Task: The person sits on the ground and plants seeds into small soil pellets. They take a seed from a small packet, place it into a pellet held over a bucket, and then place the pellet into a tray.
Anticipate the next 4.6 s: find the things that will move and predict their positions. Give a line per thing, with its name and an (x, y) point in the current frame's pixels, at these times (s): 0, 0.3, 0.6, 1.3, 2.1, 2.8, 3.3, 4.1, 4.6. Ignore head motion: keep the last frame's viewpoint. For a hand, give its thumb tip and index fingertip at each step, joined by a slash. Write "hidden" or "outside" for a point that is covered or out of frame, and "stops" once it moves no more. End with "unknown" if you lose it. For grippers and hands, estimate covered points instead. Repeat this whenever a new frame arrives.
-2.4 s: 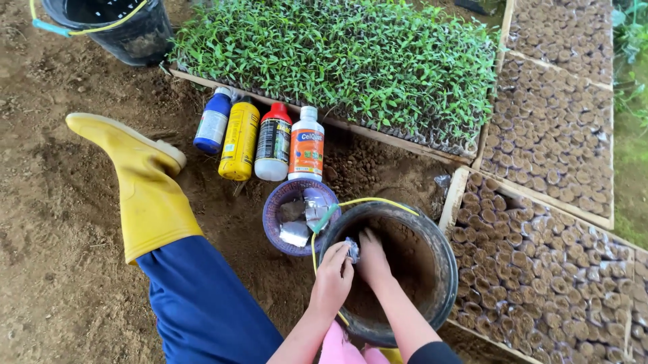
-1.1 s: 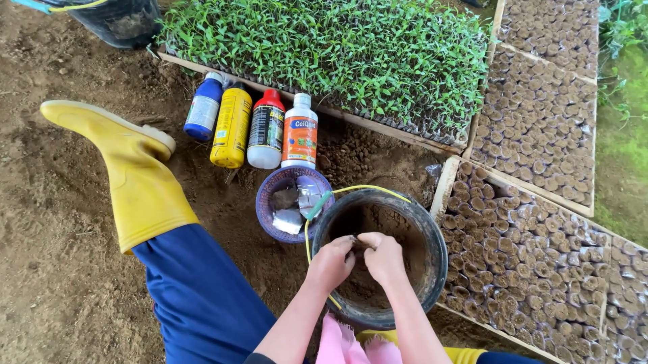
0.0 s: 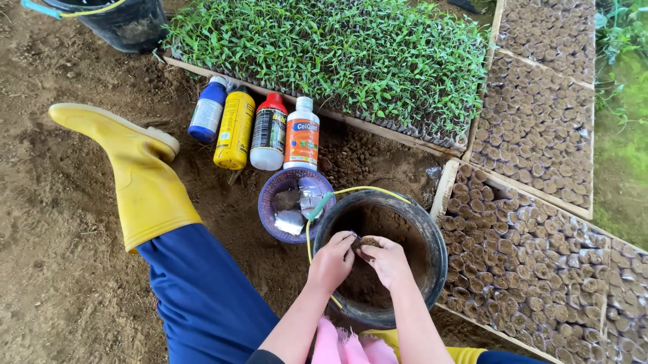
right hand: (360, 247)/(363, 239) (359, 248)/(360, 238) (358, 251)/(358, 235) (361, 248)/(361, 250) (359, 249)/(358, 248) (361, 252)/(360, 253) (374, 246)/(373, 228) (366, 240)/(367, 244) (361, 247)/(359, 240)

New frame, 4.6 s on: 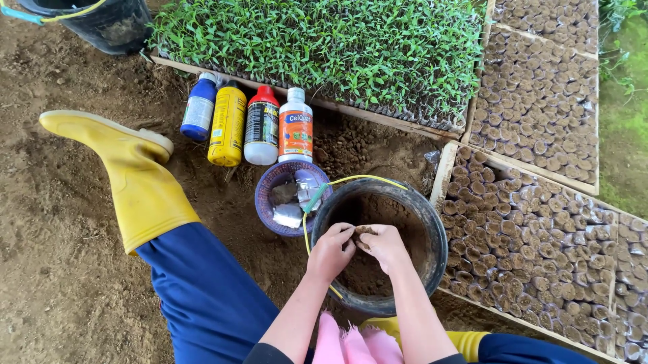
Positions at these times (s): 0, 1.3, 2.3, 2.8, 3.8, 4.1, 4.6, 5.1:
left hand: (349, 239)/(355, 228) (347, 239)/(353, 226) (349, 239)/(351, 226) (350, 239)/(351, 223) (352, 239)/(353, 225) (352, 240)/(354, 225) (352, 247)/(354, 208) (359, 242)/(359, 217)
right hand: (359, 237)/(358, 230) (381, 242)/(379, 228) (362, 240)/(361, 228) (363, 231)/(358, 220) (365, 244)/(356, 221) (364, 243)/(355, 226) (360, 242)/(361, 228) (386, 215)/(383, 202)

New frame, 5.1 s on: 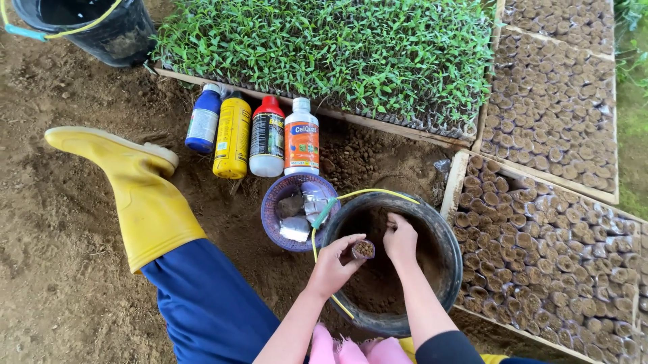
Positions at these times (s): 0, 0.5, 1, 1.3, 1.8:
right hand: (392, 230)/(388, 216) (358, 260)/(359, 253) (382, 248)/(383, 235) (379, 257)/(370, 245) (376, 245)/(376, 233)

